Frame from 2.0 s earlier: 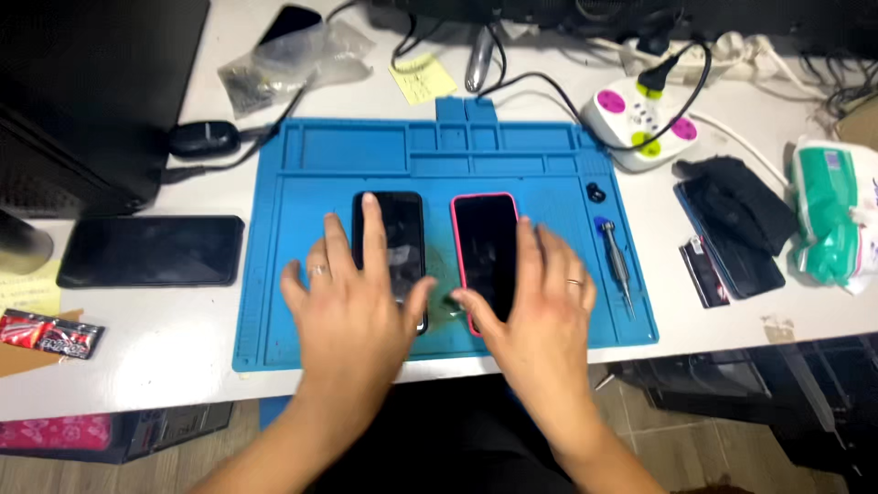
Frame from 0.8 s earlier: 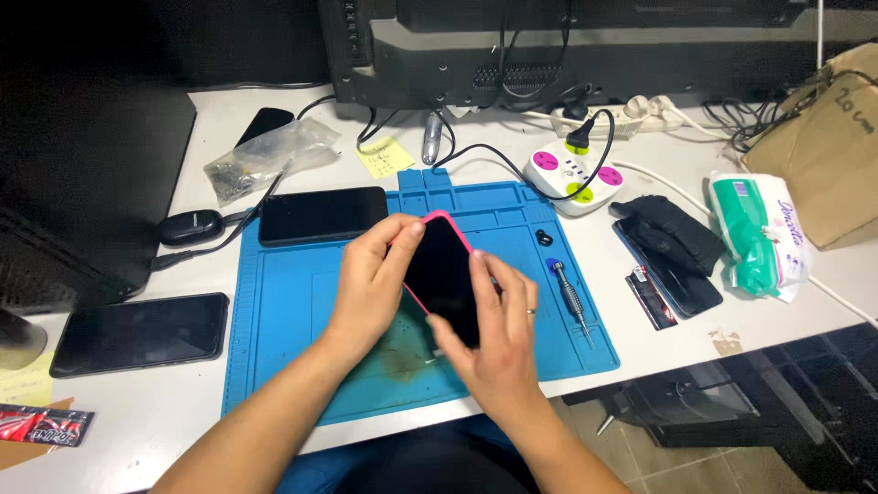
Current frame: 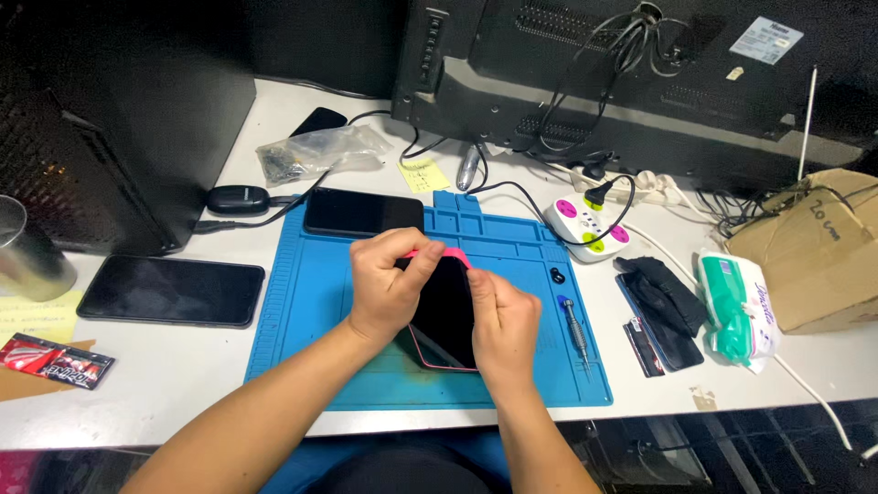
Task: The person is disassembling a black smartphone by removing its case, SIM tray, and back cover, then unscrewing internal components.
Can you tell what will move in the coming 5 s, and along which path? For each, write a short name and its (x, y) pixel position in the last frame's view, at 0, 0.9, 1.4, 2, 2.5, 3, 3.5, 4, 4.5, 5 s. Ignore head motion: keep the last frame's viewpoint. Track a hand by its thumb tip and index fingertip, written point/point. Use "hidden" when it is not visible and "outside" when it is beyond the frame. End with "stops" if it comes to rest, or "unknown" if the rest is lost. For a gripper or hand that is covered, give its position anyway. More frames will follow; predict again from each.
black smartphone with red sticker: (444, 310) (421, 256) (420, 257) (408, 248) (410, 251) (415, 265) (401, 258) (405, 271) (401, 268) (382, 257)
pink phone case: (443, 307) (430, 241) (428, 240) (415, 244) (416, 245) (415, 258) (410, 256) (426, 260) (514, 209) (489, 221)
left hand: (443, 232)/(432, 266) (429, 222)/(410, 197) (431, 217)/(407, 202) (375, 194)/(381, 205) (383, 198)/(389, 204) (398, 209)/(415, 215) (374, 197)/(383, 205) (385, 198)/(388, 203) (362, 204)/(396, 188) (345, 185)/(389, 174)
right hand: (480, 261)/(480, 320) (442, 268)/(440, 271) (452, 267)/(446, 277) (455, 292)/(441, 270) (463, 294)/(451, 275) (475, 303)/(463, 306) (429, 327)/(440, 292) (477, 292)/(463, 325) (547, 230)/(563, 222) (527, 207)/(555, 191)

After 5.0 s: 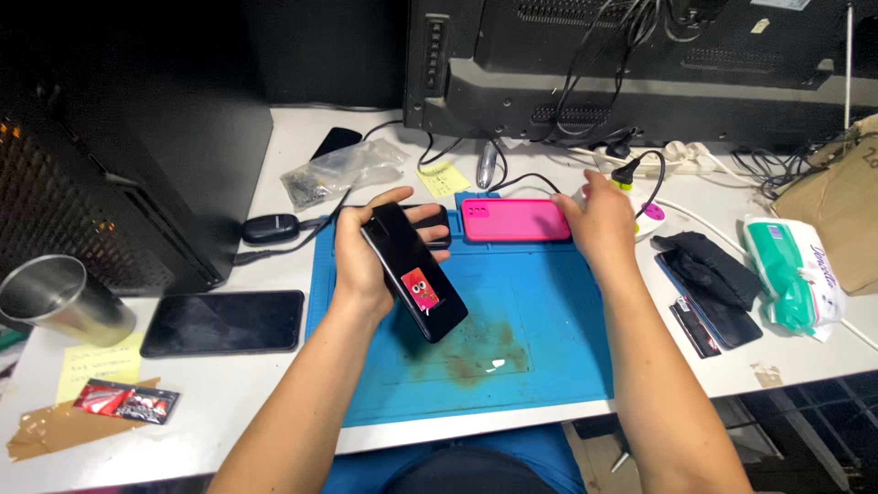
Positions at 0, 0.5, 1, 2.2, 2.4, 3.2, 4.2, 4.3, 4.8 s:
black smartphone with red sticker: (413, 272) (446, 283) (510, 270) (471, 259) (455, 254) (464, 261) (492, 267) stops
metal SIM ejector pin: hidden hidden hidden hidden hidden (636, 366) (532, 242) stops
left hand: (369, 207)/(410, 189) (413, 225)/(442, 200) (513, 297)/(520, 282) (491, 274)/(482, 233) (476, 255)/(475, 225) (485, 261)/(487, 235) (509, 299)/(494, 237) (509, 303)/(494, 239) (506, 306)/(492, 240)
right hand: (552, 201)/(579, 180) (448, 330)/(467, 271) (526, 303)/(520, 281) (651, 288)/(651, 276) (667, 340)/(661, 330) (644, 369)/(640, 362) (545, 240)/(541, 232) (545, 243)/(545, 238) (543, 248)/(542, 248)

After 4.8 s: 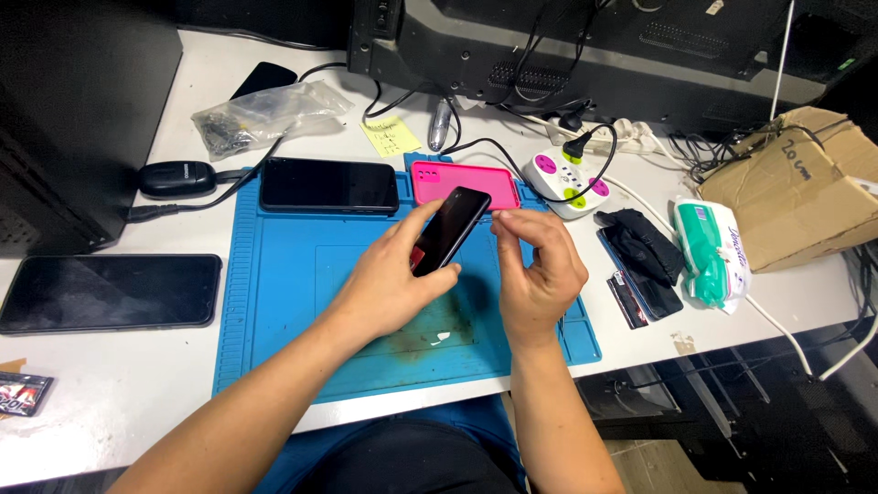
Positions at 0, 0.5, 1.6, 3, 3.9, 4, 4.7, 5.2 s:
black smartphone with red sticker: (447, 235) (443, 234) (437, 235) (457, 248) (464, 244) (463, 245) (448, 237) (432, 227)
metal SIM ejector pin: (490, 214) (482, 222) (473, 224) (582, 330) hidden hidden hidden (582, 334)
left hand: (459, 277)/(446, 205) (455, 271)/(439, 199) (439, 270)/(417, 197) (460, 281)/(464, 212) (461, 289)/(462, 197) (458, 288)/(459, 199) (447, 280)/(449, 183) (432, 269)/(421, 173)
right hand: (502, 216)/(502, 216) (491, 220)/(486, 228) (481, 223)/(484, 227) (598, 325)/(590, 320) (501, 254)/(518, 242) (503, 253)/(517, 244) (505, 247)/(516, 237) (505, 264)/(519, 257)

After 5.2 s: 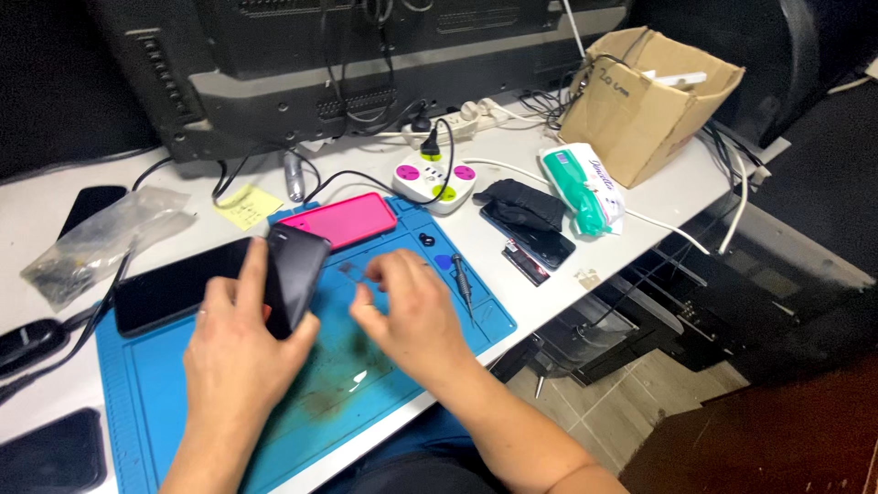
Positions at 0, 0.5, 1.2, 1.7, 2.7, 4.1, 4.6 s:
black smartphone with red sticker: (291, 283) (273, 279) (271, 278) (263, 295) (301, 310) (247, 296) (258, 294)
blue plastic pry pick: (443, 262) (443, 262) (443, 262) (443, 262) (443, 262) (442, 253) (370, 267)
SIM card tray: (351, 270) (476, 237) (439, 236) (416, 238) stops
left hand: (308, 321)/(257, 238) (292, 311)/(248, 242) (287, 308)/(245, 240) (269, 295)/(293, 262) (305, 302)/(356, 293) (178, 287)/(294, 268) (221, 285)/(284, 270)
right hand: (367, 289)/(376, 277) (490, 246)/(490, 240) (442, 239)/(442, 236) (398, 273)/(393, 270) (349, 327)/(341, 319) (439, 260)/(439, 246) (370, 263)/(364, 246)

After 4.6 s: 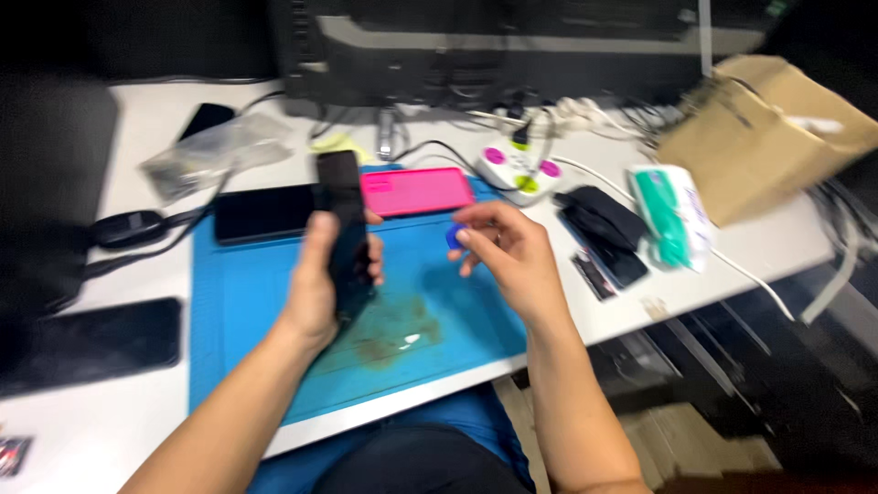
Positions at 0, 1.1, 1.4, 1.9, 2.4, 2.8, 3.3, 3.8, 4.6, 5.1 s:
black smartphone with red sticker: (346, 236) (348, 244) (339, 236) (329, 236) (334, 240) (324, 277) (321, 285) stops
blue plastic pry pick: (456, 237) (360, 224) (356, 227) (349, 241) (380, 222) (378, 254) (349, 278) (340, 289) stops
left hand: (319, 219)/(371, 220) (345, 232)/(343, 233) (342, 232)/(327, 231) (330, 223)/(319, 227) (323, 209)/(356, 212) (290, 205)/(334, 235) (291, 210)/(324, 250) (282, 206)/(319, 246) stops
right hand: (456, 234)/(454, 216) (371, 224)/(363, 213) (365, 226)/(358, 225) (357, 236)/(350, 241) (390, 222)/(383, 205) (394, 254)/(397, 260) (358, 285)/(366, 275) (348, 294)/(351, 283) (347, 295)/(349, 290) (350, 291)/(352, 281)

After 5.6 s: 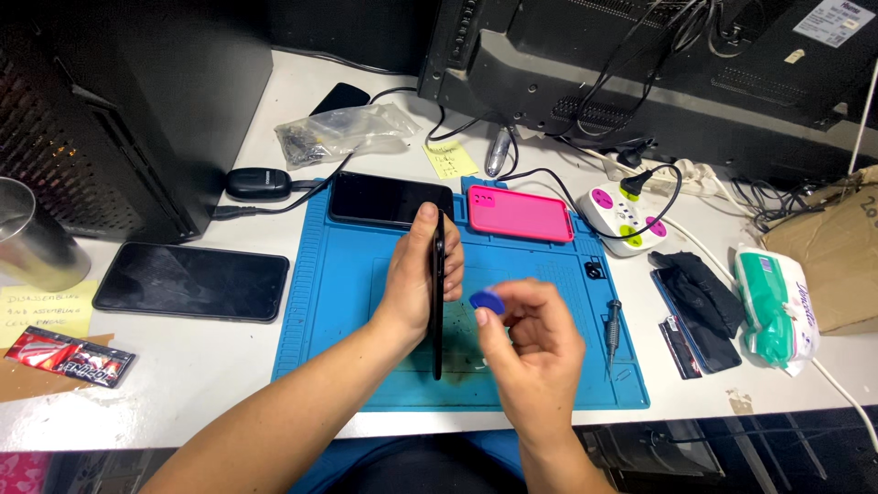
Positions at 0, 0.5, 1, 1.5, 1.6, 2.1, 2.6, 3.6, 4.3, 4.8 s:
black smartphone with red sticker: (439, 294) (443, 294) (445, 294) (451, 288) (452, 288) (448, 287) (448, 291) (417, 284) (398, 282) (438, 289)
blue plastic pry pick: (486, 302) (485, 292) (471, 296) (476, 307) (476, 306) (474, 298) (469, 307) (429, 349) (435, 351) (482, 325)
left hand: (430, 205)/(445, 251) (436, 212)/(452, 256) (444, 218)/(445, 260) (450, 231)/(436, 263) (448, 233)/(435, 264) (442, 229)/(434, 261) (445, 229)/(434, 261) (457, 278)/(433, 250) (404, 232)/(399, 233) (477, 306)/(452, 257)
right hand: (480, 309)/(492, 289) (489, 298)/(481, 293) (471, 300)/(466, 302) (477, 316)/(474, 315) (479, 314)/(475, 313) (478, 304)/(468, 308) (470, 316)/(470, 317) (433, 358)/(436, 360) (438, 360)/(437, 358) (488, 337)/(480, 328)

